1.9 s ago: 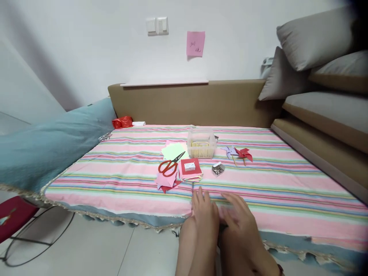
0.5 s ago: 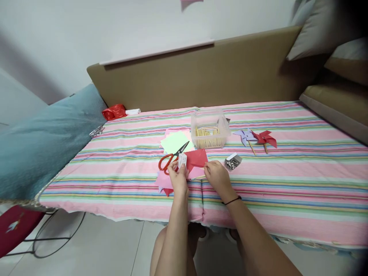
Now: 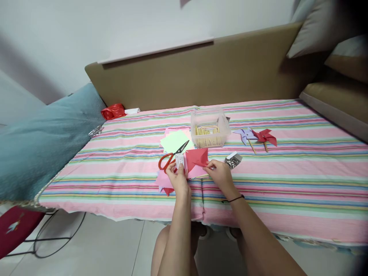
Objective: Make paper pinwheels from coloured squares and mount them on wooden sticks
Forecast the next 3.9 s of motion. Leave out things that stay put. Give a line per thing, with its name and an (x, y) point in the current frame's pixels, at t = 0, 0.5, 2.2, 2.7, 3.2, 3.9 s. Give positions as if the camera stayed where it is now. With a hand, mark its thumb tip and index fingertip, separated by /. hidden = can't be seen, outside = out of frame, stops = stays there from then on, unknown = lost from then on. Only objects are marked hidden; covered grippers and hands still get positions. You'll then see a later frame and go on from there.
red paper square: (197, 159) (215, 149) outside outside outside hidden
small white box: (180, 161) (189, 160) (204, 172) stops
left hand: (181, 163)/(175, 164) (190, 164)/(186, 161) outside outside outside unknown
right hand: (206, 167)/(207, 170) (218, 155)/(222, 160) unknown

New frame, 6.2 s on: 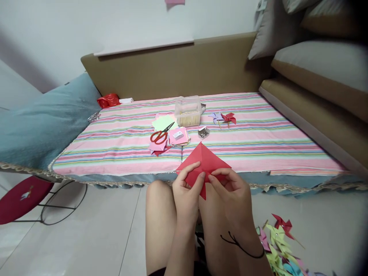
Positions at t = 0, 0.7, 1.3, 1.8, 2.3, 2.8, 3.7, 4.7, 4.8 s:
red paper square: (204, 169) (209, 169) (203, 180) (203, 180) (204, 182) (204, 200) (205, 197) (205, 182) (204, 183)
left hand: (205, 172)/(199, 163) (195, 171)/(184, 161) (202, 177)/(189, 165) (202, 179)/(185, 165) (191, 171)/(185, 166) (197, 179)/(193, 172) (206, 189)/(199, 179) (206, 178)/(190, 165) (204, 177)/(190, 165)
right hand: (210, 175)/(213, 174) (217, 172)/(233, 157) (210, 178)/(227, 157) (209, 178)/(225, 157) (211, 181)/(224, 159) (206, 195)/(211, 168) (208, 193)/(211, 166) (211, 178)/(221, 163) (209, 179)/(219, 163)

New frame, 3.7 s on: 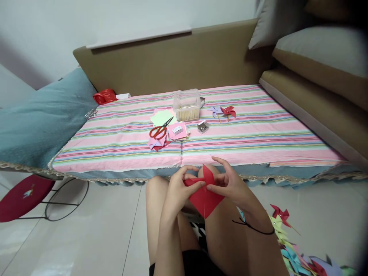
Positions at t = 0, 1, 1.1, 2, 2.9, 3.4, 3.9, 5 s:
red paper square: (205, 189) (205, 174) (204, 175) (205, 176) (212, 172) stops
left hand: (206, 181)/(199, 172) (206, 171)/(190, 159) (204, 169)/(190, 159) (198, 165)/(190, 160) (193, 166)/(184, 160) (189, 163)/(186, 161) (209, 176)/(194, 166) (208, 175)/(204, 168)
right hand: (208, 184)/(211, 159) (211, 170)/(221, 156) (209, 172)/(219, 156) (209, 171)/(220, 157) (217, 169)/(228, 156) (214, 170)/(225, 156) (211, 171)/(222, 157) (216, 168)/(226, 156)

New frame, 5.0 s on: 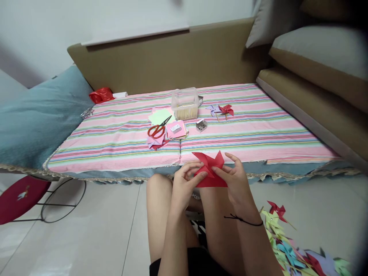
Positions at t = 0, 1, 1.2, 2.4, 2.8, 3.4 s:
left hand: (207, 172)/(203, 166) (204, 170)/(191, 164) stops

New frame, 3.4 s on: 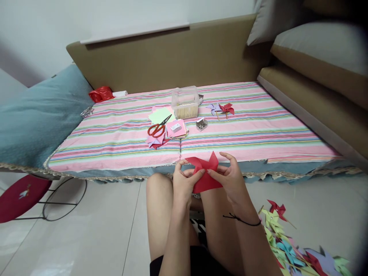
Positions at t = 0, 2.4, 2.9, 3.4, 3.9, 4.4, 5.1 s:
red paper square: (206, 172) (200, 171) (199, 169) (199, 165) (197, 161) (202, 160) (216, 167)
left hand: (205, 169)/(189, 165) (196, 165)/(178, 163) (195, 163)/(175, 161) (196, 159)/(178, 159) (195, 158)/(178, 158) (200, 160)/(181, 160) (192, 160)/(188, 157)

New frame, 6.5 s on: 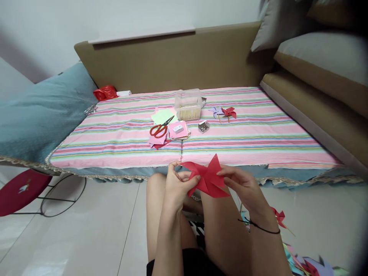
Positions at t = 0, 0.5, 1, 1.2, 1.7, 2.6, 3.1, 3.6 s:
red paper square: (207, 177) (208, 177) (208, 177) (207, 175) (209, 174) (207, 178) (204, 158) (200, 139)
left hand: (201, 175)/(182, 165) (205, 176)/(186, 166) (206, 176)/(187, 166) (206, 175)/(185, 165) (205, 171)/(188, 160) (204, 178)/(199, 159) (199, 150)/(186, 135) (199, 136)/(186, 131)
right hand: (222, 178)/(219, 175) (212, 177)/(215, 179) (210, 176)/(220, 165) (209, 174)/(223, 153) (211, 172)/(226, 155) (209, 176)/(208, 146) (205, 157)/(208, 137) (200, 134)/(209, 128)

